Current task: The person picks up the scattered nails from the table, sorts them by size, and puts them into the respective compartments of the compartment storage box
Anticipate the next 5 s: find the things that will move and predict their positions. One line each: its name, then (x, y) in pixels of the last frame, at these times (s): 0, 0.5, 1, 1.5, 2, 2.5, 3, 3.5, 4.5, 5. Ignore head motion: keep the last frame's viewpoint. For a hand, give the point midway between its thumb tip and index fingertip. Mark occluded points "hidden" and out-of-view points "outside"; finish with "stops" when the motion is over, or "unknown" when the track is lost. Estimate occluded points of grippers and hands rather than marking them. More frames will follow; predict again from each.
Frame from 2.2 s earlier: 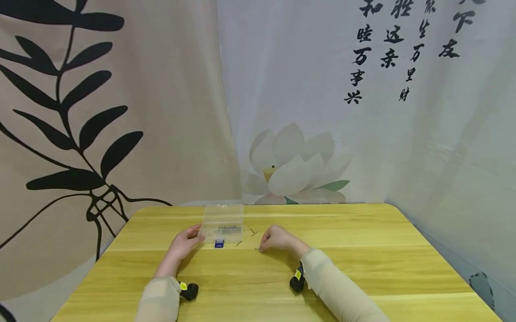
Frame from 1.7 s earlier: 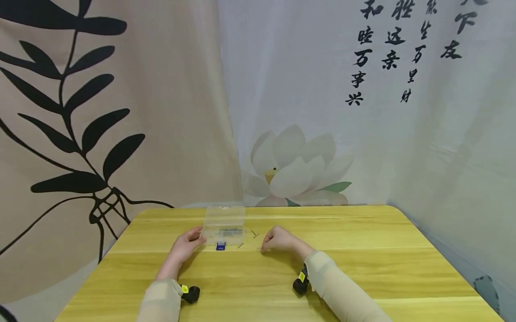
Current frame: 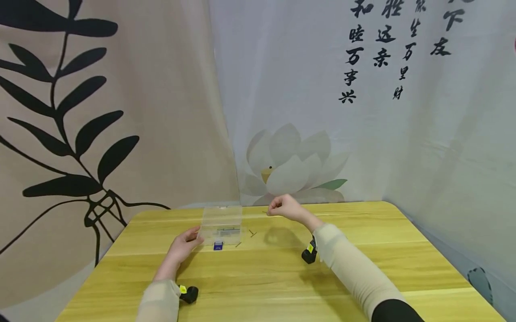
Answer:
small metal nail: (265, 213) (262, 215) (250, 219) (238, 228) (233, 234) stops
right hand: (263, 213) (261, 216) (248, 221) (236, 229) (231, 233) (231, 231) (240, 240) (239, 243) (238, 244) (236, 249)

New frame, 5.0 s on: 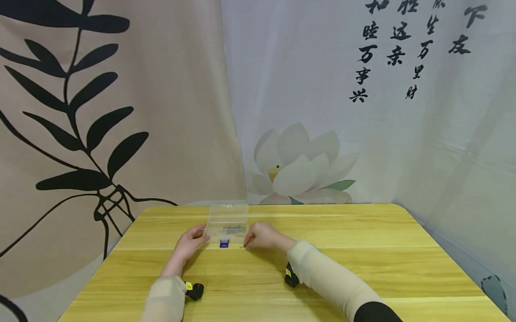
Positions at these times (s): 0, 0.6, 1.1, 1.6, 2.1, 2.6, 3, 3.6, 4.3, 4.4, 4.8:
small metal nail: (243, 247) (243, 249) (244, 250) (250, 232) (255, 225) (255, 222) (250, 221) (240, 227) (239, 231) hidden hidden
right hand: (241, 248) (242, 249) (243, 248) (248, 232) (253, 226) (254, 223) (248, 221) (238, 228) (237, 230) (237, 228) (246, 219)

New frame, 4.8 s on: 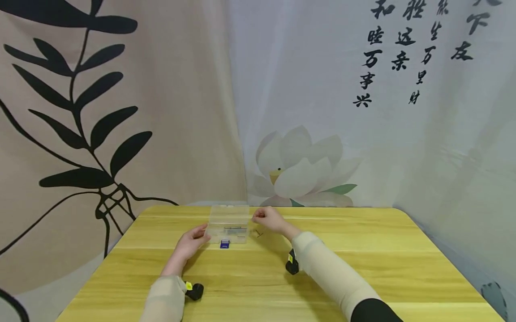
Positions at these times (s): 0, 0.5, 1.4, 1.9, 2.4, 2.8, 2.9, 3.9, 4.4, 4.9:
small metal nail: (260, 235) (260, 235) (259, 237) (259, 238) (260, 238) (261, 236) (261, 233) (257, 218) (248, 224) (242, 230)
right hand: (248, 220) (256, 232) (256, 237) (256, 238) (258, 237) (258, 234) (258, 230) (255, 218) (246, 223) (239, 229)

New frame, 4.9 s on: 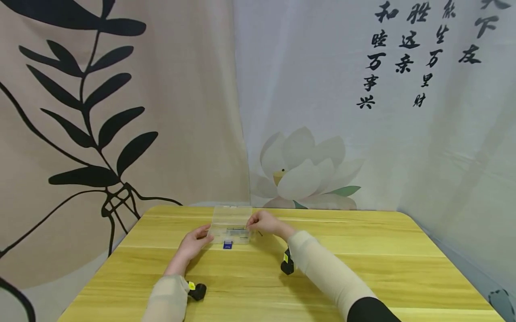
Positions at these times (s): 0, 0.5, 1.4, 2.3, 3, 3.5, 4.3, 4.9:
small metal nail: (260, 233) (260, 233) (260, 233) (260, 233) (258, 233) (258, 235) (266, 225) (263, 221)
right hand: (242, 229) (239, 233) (243, 228) (258, 234) (256, 236) (257, 237) (263, 225) (260, 222)

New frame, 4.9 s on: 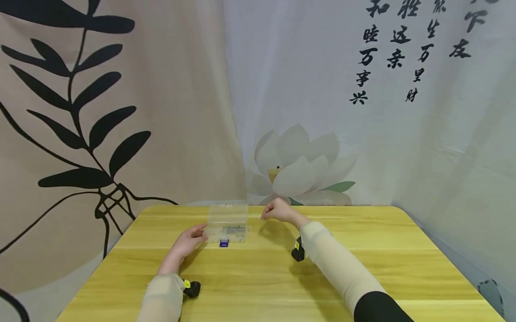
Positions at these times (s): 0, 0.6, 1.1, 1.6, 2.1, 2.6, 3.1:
small metal nail: (260, 218) (255, 218) (247, 223) (241, 228) (241, 231) (241, 232) hidden
right hand: (257, 219) (252, 218) (243, 222) (239, 228) (237, 231) (239, 231) (262, 219)

